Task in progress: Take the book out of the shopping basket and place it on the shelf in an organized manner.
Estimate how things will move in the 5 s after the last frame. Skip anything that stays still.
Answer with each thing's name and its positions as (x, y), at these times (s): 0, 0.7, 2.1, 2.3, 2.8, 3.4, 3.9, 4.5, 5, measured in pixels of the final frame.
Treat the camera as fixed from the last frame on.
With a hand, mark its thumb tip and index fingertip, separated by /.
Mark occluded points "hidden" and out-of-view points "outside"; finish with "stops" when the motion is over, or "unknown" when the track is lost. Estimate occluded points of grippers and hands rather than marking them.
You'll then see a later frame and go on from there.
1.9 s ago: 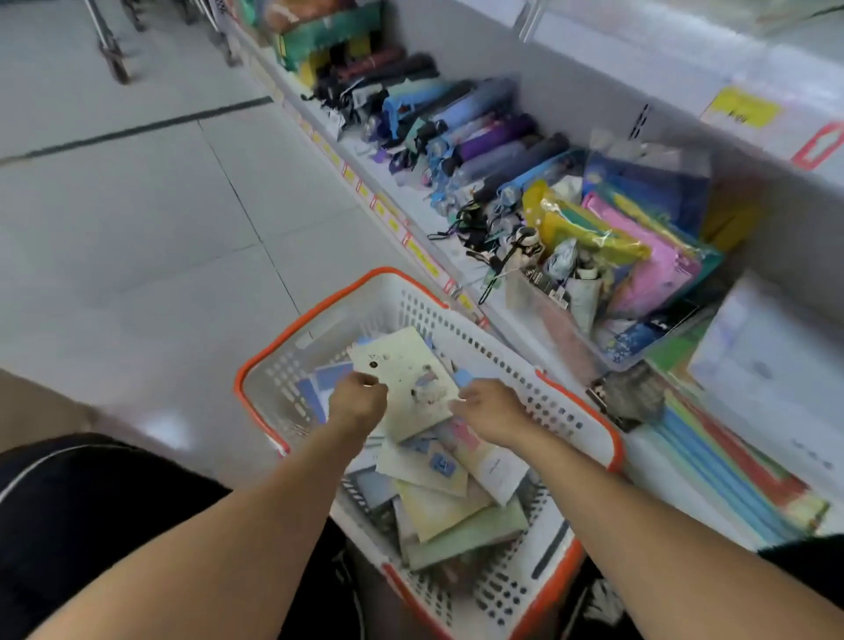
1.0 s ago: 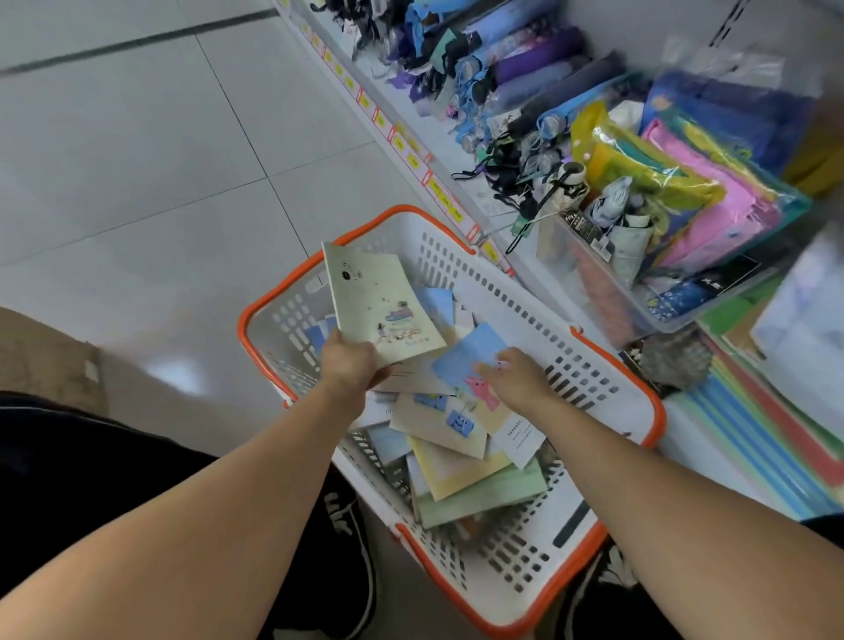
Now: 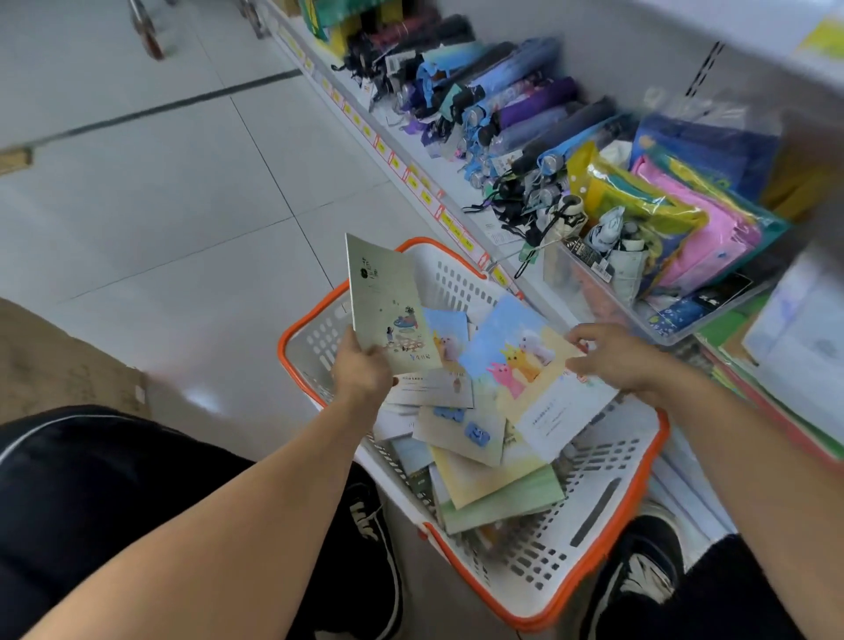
small blue notebook with three toy animals: (537, 376) outside outside hidden hidden hidden hidden hidden hidden
small blue notebook with three toy animals: (442, 356) (442, 356) (442, 356) (442, 356) (437, 350) (381, 317) (402, 312) (428, 244) (502, 261)
cream notebook with blue binder clip picture: (462, 422) (462, 422) (462, 422) (462, 422) (462, 422) (467, 397) (504, 279) (509, 281) (560, 266)
left hand: (372, 350)/(371, 319) outside (463, 248)/(465, 259) (403, 354)/(392, 361) (418, 369)/(411, 374) (360, 351)/(369, 338) (390, 324)/(396, 315) (421, 254)/(420, 252) (466, 267)/(453, 260)
right hand: (564, 363)/(559, 352) outside (528, 215)/(535, 238) (477, 355)/(495, 373) (458, 385)/(454, 381) (477, 415)/(494, 418) (535, 291)/(524, 290) (537, 302)/(532, 301) (556, 271)/(531, 267)

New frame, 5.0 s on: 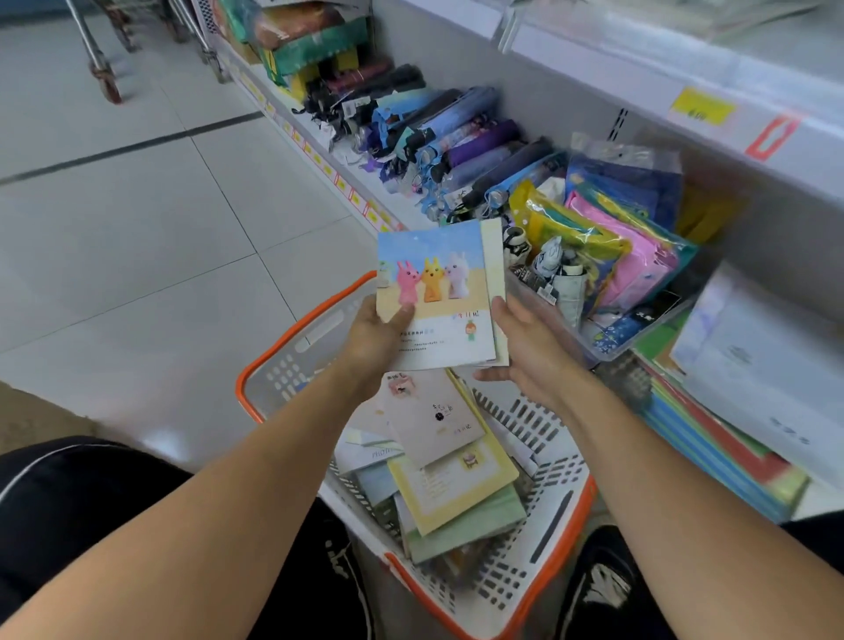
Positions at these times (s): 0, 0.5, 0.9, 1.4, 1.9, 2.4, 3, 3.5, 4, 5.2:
small blue notebook with three toy animals: (435, 297) outside outside outside hidden hidden hidden hidden hidden hidden
cream notebook with blue binder clip picture: (494, 297) outside hidden hidden hidden hidden hidden hidden hidden hidden
small pale pink notebook: (431, 413) (431, 413) (431, 413) (431, 413) (431, 413) (419, 402) (350, 331) (307, 334) (367, 324) outside
small pale pink notebook: (373, 416) (373, 416) (373, 416) (373, 416) (373, 416) (373, 416) (373, 416) (384, 386) (422, 366) hidden
left hand: (414, 300)/(403, 293) outside outside outside (385, 392)/(382, 402) (407, 430)/(404, 440) (345, 381)/(341, 365) (312, 380)/(305, 354) (348, 364)/(352, 353) outside
right hand: (494, 300)/(472, 298) outside outside outside (449, 385)/(474, 399) (455, 433)/(469, 413) (446, 371)/(447, 386) (394, 415)/(432, 416) (469, 366)/(465, 360) outside

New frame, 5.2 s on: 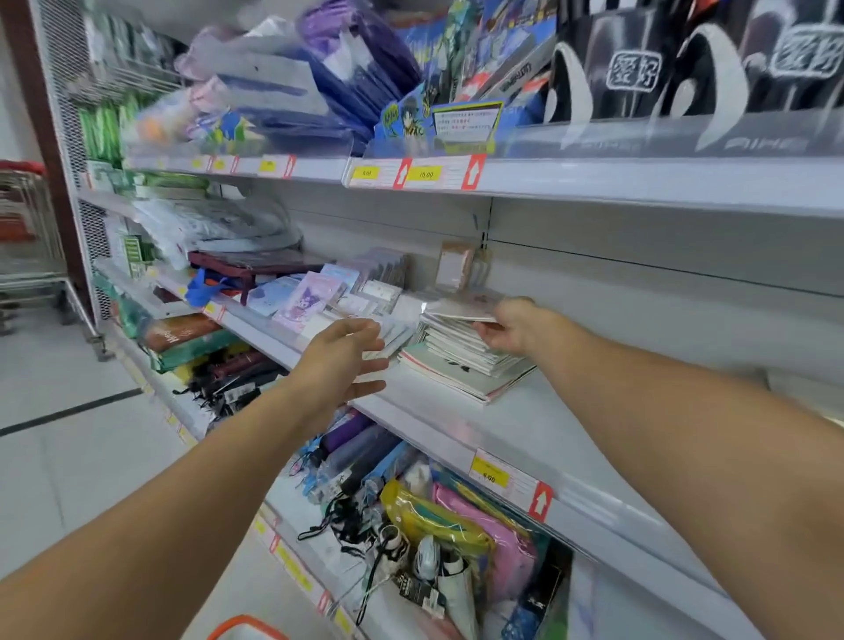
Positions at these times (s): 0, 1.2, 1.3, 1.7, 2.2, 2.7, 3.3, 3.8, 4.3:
small pale pink notebook: (462, 306) (471, 340) hidden hidden hidden hidden hidden hidden hidden
cream notebook with blue binder clip picture: hidden hidden hidden hidden outside outside outside (303, 557) (415, 385)
left hand: (377, 322)/(380, 325) outside outside outside outside outside outside (219, 620)/(259, 604) (351, 413)/(371, 403)
right hand: (489, 316)/(481, 307) outside outside outside outside outside outside (376, 598)/(384, 605) (457, 446)/(448, 428)

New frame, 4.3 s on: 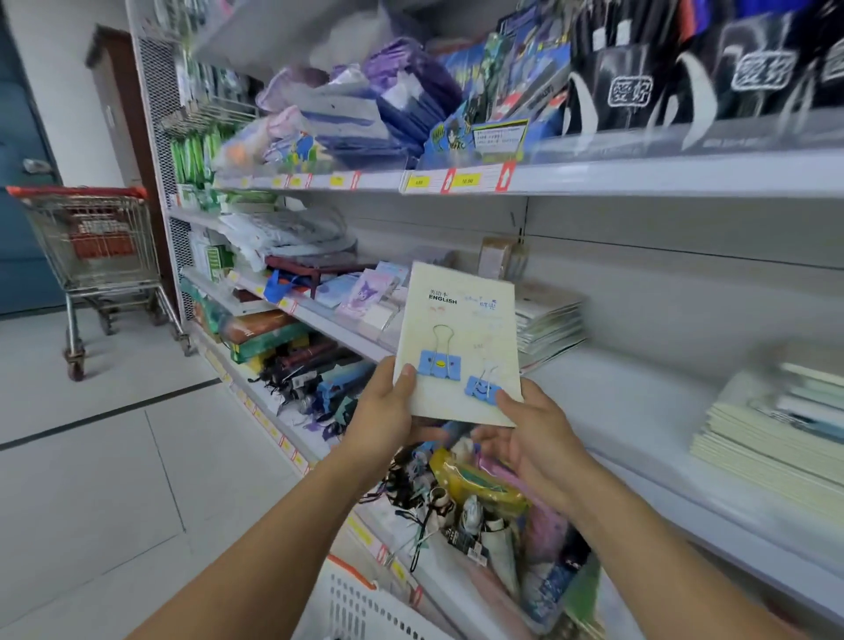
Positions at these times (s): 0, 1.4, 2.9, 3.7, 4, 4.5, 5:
small cream notebook with cartoon illustration: outside outside outside (485, 309) (511, 283) (522, 287) hidden
left hand: (411, 363)/(425, 358) outside outside (406, 313)/(426, 321) (420, 308)/(435, 324) (439, 318)/(452, 332) outside
right hand: (492, 392)/(485, 380) outside outside (502, 342)/(499, 324) (532, 288)/(530, 280) (527, 305)/(545, 299) outside

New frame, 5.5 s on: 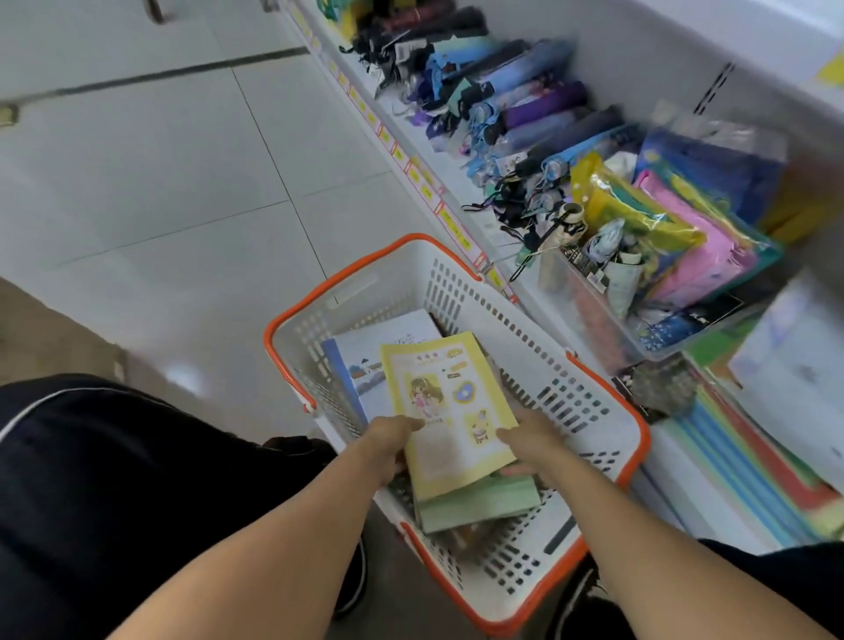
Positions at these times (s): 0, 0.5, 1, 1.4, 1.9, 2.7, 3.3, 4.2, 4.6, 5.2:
large yellow notebook with cartoon girl: (448, 413) (381, 287) (341, 307) (358, 295) (535, 77) outside outside outside stops
large white and pale blue landscape notebook: (380, 363) (380, 363) (415, 396) (434, 389) (689, 64) outside outside hidden hidden hidden
large green landscape notebook: (479, 501) (479, 501) (479, 501) (479, 501) (479, 501) (479, 501) (479, 501) (479, 501) (479, 501) (463, 444)
left hand: (423, 425)/(420, 430) (376, 324)/(374, 319) (345, 335)/(336, 323) (359, 323)/(355, 310) (513, 83)/(494, 49) outside outside outside (440, 365)/(441, 371) (427, 442)/(421, 437)
right hand: (497, 431)/(495, 412) (471, 403)/(498, 393) (440, 420)/(479, 405) (478, 365)/(492, 347) (750, 113)/(716, 100) outside outside outside (502, 413)/(518, 425) (504, 461)/(533, 461)

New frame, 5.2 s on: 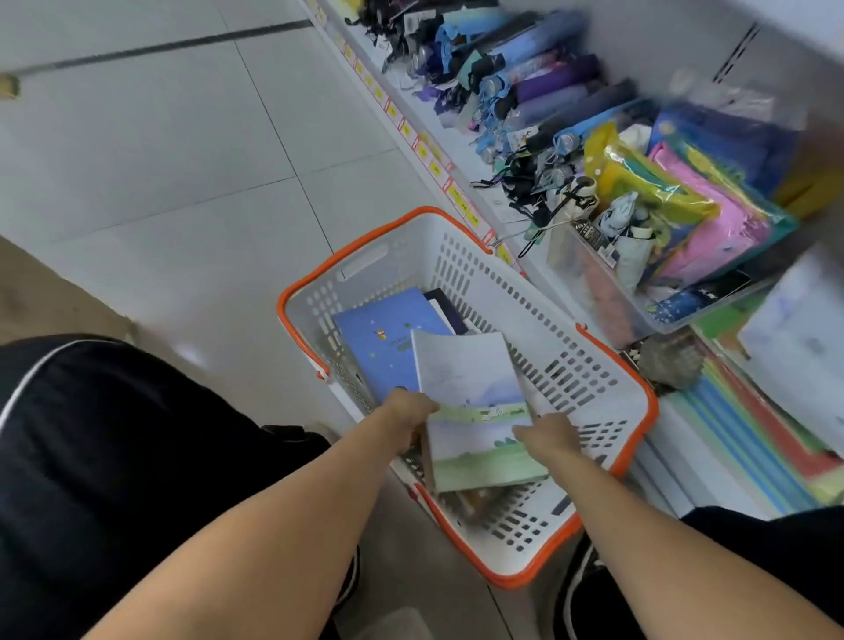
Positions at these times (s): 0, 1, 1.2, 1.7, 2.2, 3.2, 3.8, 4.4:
large green landscape notebook: (475, 409) (446, 311) (443, 303) (405, 260) (499, 203) hidden outside outside
blue and yellow astronaut notebook: (389, 343) (389, 343) (425, 375) (415, 366) (552, 207) outside outside hidden
left hand: (438, 410)/(431, 406) (387, 320)/(387, 307) (385, 312)/(392, 306) (356, 294)/(360, 280) (411, 239)/(400, 228) outside outside outside
right hand: (512, 430)/(540, 431) (490, 417)/(523, 407) (450, 402)/(472, 378) (468, 380)/(480, 376) (568, 262)/(562, 244) outside outside outside

